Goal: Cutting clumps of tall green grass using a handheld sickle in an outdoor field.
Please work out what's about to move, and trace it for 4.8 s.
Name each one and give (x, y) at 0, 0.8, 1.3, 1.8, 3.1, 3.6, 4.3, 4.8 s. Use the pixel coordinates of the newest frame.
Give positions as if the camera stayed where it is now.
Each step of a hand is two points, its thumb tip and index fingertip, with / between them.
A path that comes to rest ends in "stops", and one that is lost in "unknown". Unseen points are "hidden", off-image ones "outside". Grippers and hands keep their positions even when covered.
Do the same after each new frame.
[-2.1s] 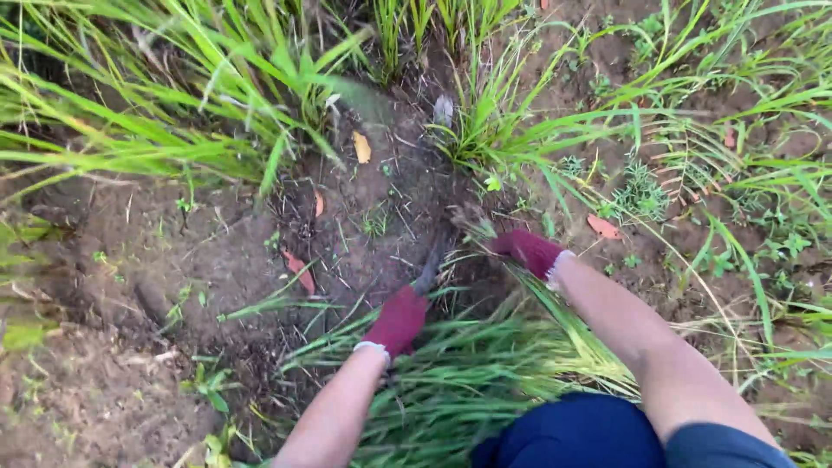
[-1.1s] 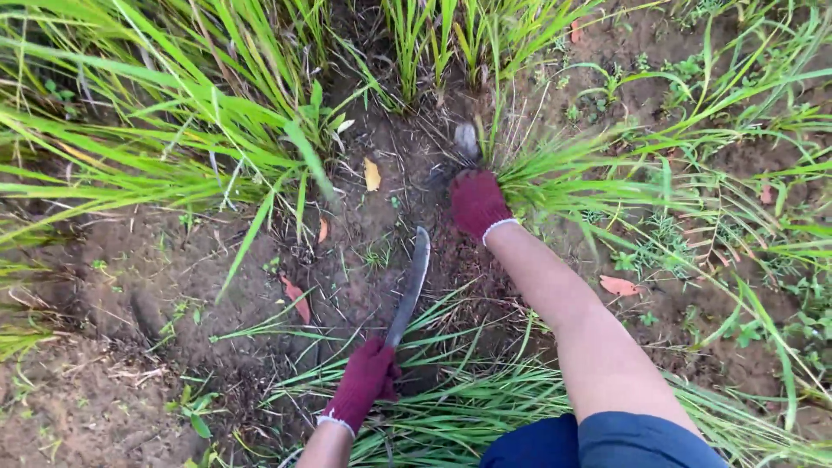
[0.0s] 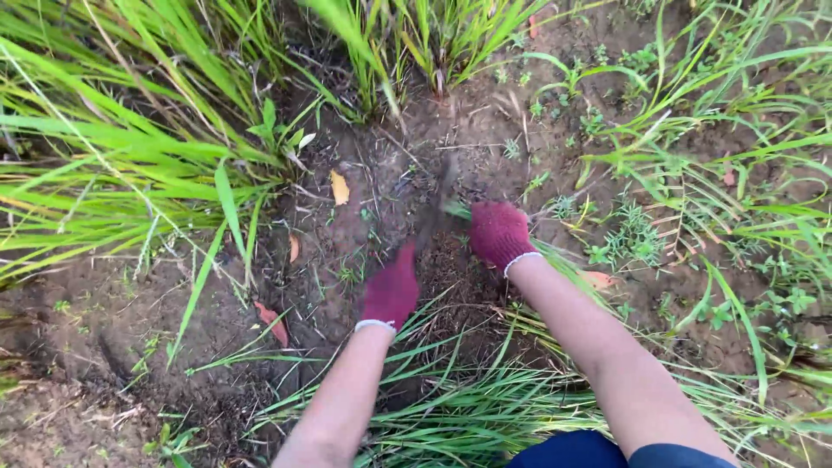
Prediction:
curved metal sickle: (433, 212) (367, 117) (455, 242) (451, 258) (498, 274) (492, 229) (474, 274) (508, 289)
small clump of green grass: (553, 260) (543, 273) (579, 299) (588, 304) (599, 320) (624, 296) (632, 291) (682, 215)
left hand: (404, 246)/(398, 220) (410, 230)/(395, 203) (422, 257)/(419, 238) (418, 286)/(420, 272) (459, 305)/(462, 286) (455, 278)/(454, 259) (442, 312)/(440, 290) (465, 327)/(465, 311)
right hand: (481, 225)/(486, 220) (488, 222)/(491, 222) (530, 249)/(535, 245) (556, 231)/(556, 230) (591, 318)/(591, 296) (609, 299)/(609, 280) (616, 287)/(623, 267) (683, 238)/(690, 228)

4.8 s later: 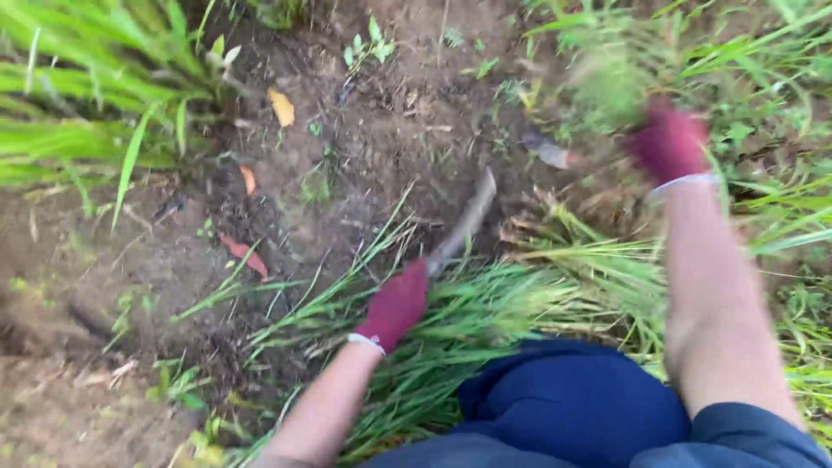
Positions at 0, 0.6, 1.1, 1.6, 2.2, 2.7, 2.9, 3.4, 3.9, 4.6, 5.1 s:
curved metal sickle: (460, 231) (282, 278) (324, 325) (194, 378) outside (65, 379) (33, 321) outside outside (97, 252) (65, 250)
small clump of green grass: (637, 110) (504, 240) stops
bunch of long green grass blades: hidden hidden hidden outside outside outside outside (199, 156) (268, 231) (279, 248) (292, 265)
left hand: (422, 281)/(421, 263) (315, 333)/(299, 317) (329, 378)/(322, 364) (269, 391)/(265, 387) outside (67, 427)/(75, 441) (48, 399)/(47, 403) outside outside (74, 318)/(80, 316) (52, 324)/(57, 319)
right hand: (636, 137)/(643, 124) (518, 224)/(527, 184) (446, 271)/(458, 237) (404, 297)/(401, 272) (381, 263)/(386, 238) (73, 234)/(37, 218) (67, 209)/(64, 200) (167, 238)/(144, 232) (179, 232)/(193, 225) (178, 241)/(190, 234) (193, 249)/(203, 240)

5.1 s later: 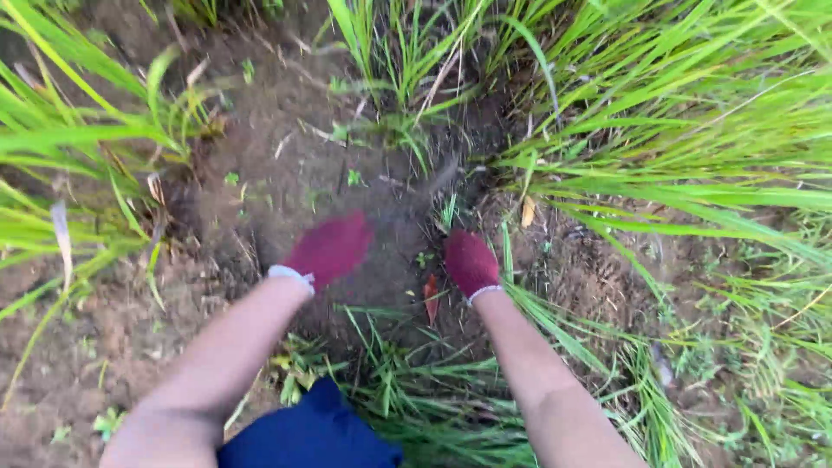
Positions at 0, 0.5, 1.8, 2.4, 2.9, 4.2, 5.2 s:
curved metal sickle: (413, 199) (433, 131) (463, 141) (490, 69) (403, 110) (462, 131) (444, 70)
bunch of long green grass blades: (533, 312) (514, 318) (637, 252) (630, 308) (630, 297) (570, 360) (549, 289)
left hand: (371, 240)/(366, 236) (375, 214)/(362, 209) (399, 174)/(404, 164) (434, 154)/(423, 155) (404, 197)/(402, 205) (408, 196)/(392, 199) (433, 167)/(426, 169)
right hand: (453, 244)/(457, 241) (450, 255)/(454, 255) (511, 196)/(517, 189) (512, 212)/(515, 208) (481, 221)/(508, 205) (497, 313)/(506, 298) (507, 209)/(510, 202)

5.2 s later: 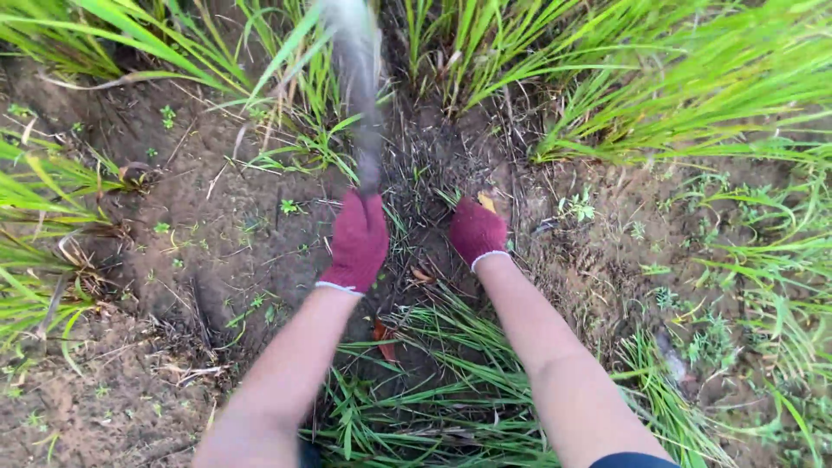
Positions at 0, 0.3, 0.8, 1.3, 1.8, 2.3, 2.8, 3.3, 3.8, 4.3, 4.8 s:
curved metal sickle: (361, 97) (451, 91) (426, 125) (449, 201) (479, 142) (420, 236) (445, 260) (397, 246) (463, 182) (426, 229) (450, 227)
bunch of long green grass blades: (501, 306) (506, 309) (510, 323) (532, 355) (558, 385) (558, 405) (540, 408) stops
left hand: (369, 196)/(364, 198) (399, 186)/(388, 186) (386, 203)/(376, 204) (405, 229)/(393, 230) (430, 214)/(414, 216) (382, 280)/(370, 278) (447, 350)/(438, 337) (357, 253)/(357, 255) (357, 257)/(354, 257) (237, 311)/(224, 299) (284, 319)/(285, 315)
right hand: (462, 219)/(465, 211) (467, 221)/(469, 221) (460, 221)/(462, 220) (474, 267)/(470, 255) (466, 300)/(476, 294) (462, 306)/(477, 287) (438, 308)/(436, 305) (437, 268)/(432, 258) (455, 256)/(452, 241) (454, 267)/(451, 251) (458, 299)/(452, 287)

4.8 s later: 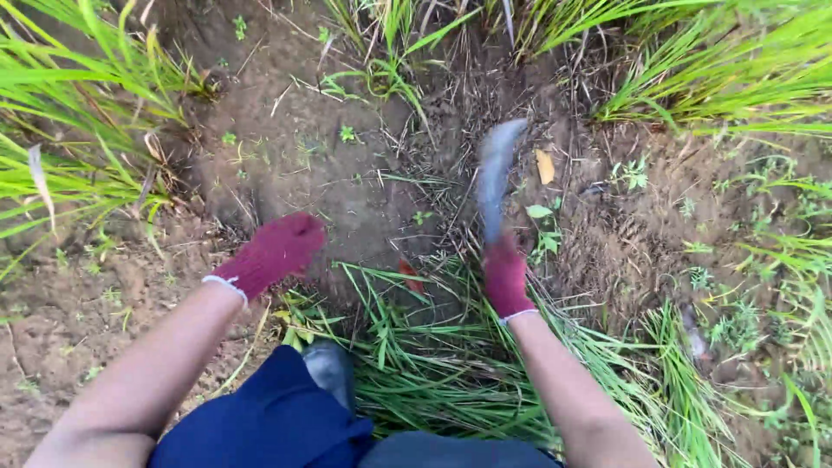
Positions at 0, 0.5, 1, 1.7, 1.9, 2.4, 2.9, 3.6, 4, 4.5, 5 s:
curved metal sickle: (491, 185) (451, 203) (412, 159) (371, 166) (340, 236) (352, 253) (385, 218) (352, 262) (338, 193) (338, 164) (290, 249)
left hand: (322, 239)/(323, 238) (309, 244)/(309, 241) (306, 246)/(308, 251) (249, 234)/(256, 236) (234, 233)/(241, 232) (202, 216)/(211, 217) (195, 221)/(206, 224) (183, 230)/(192, 230) (193, 242)/(207, 250) (190, 250)/(196, 256) (178, 255)/(184, 252)
right hand: (489, 257)/(484, 245) (472, 245)/(475, 224) (418, 235)/(415, 218) (394, 245)/(390, 233) (397, 257)/(389, 238) (408, 281)/(400, 258) (427, 273)/(418, 254) (407, 289)/(395, 271) (376, 235)/(371, 212) (364, 234)/(356, 210) (344, 260)/(330, 242)

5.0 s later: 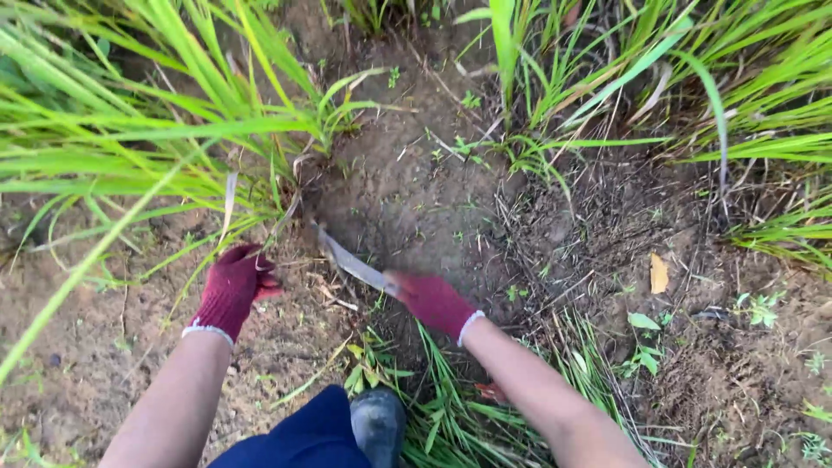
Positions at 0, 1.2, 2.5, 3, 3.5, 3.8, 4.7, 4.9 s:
curved metal sickle: (354, 264) (565, 201) (489, 201) (518, 194) (605, 177) (524, 176) (472, 214) (444, 243)
left hand: (257, 247)/(261, 245) (270, 246)/(272, 245) (284, 251)/(284, 257) (288, 249)/(293, 253) (290, 244)/(297, 245) (291, 245)/(296, 249) (311, 279)/(318, 274) (414, 281)/(416, 263)
right hand: (400, 286)/(391, 265) (515, 265)/(514, 253) (528, 231)/(526, 231) (522, 228)/(514, 230) (533, 221)/(530, 216) (517, 229)/(514, 221) (461, 242)/(458, 247) (432, 263)/(432, 267)

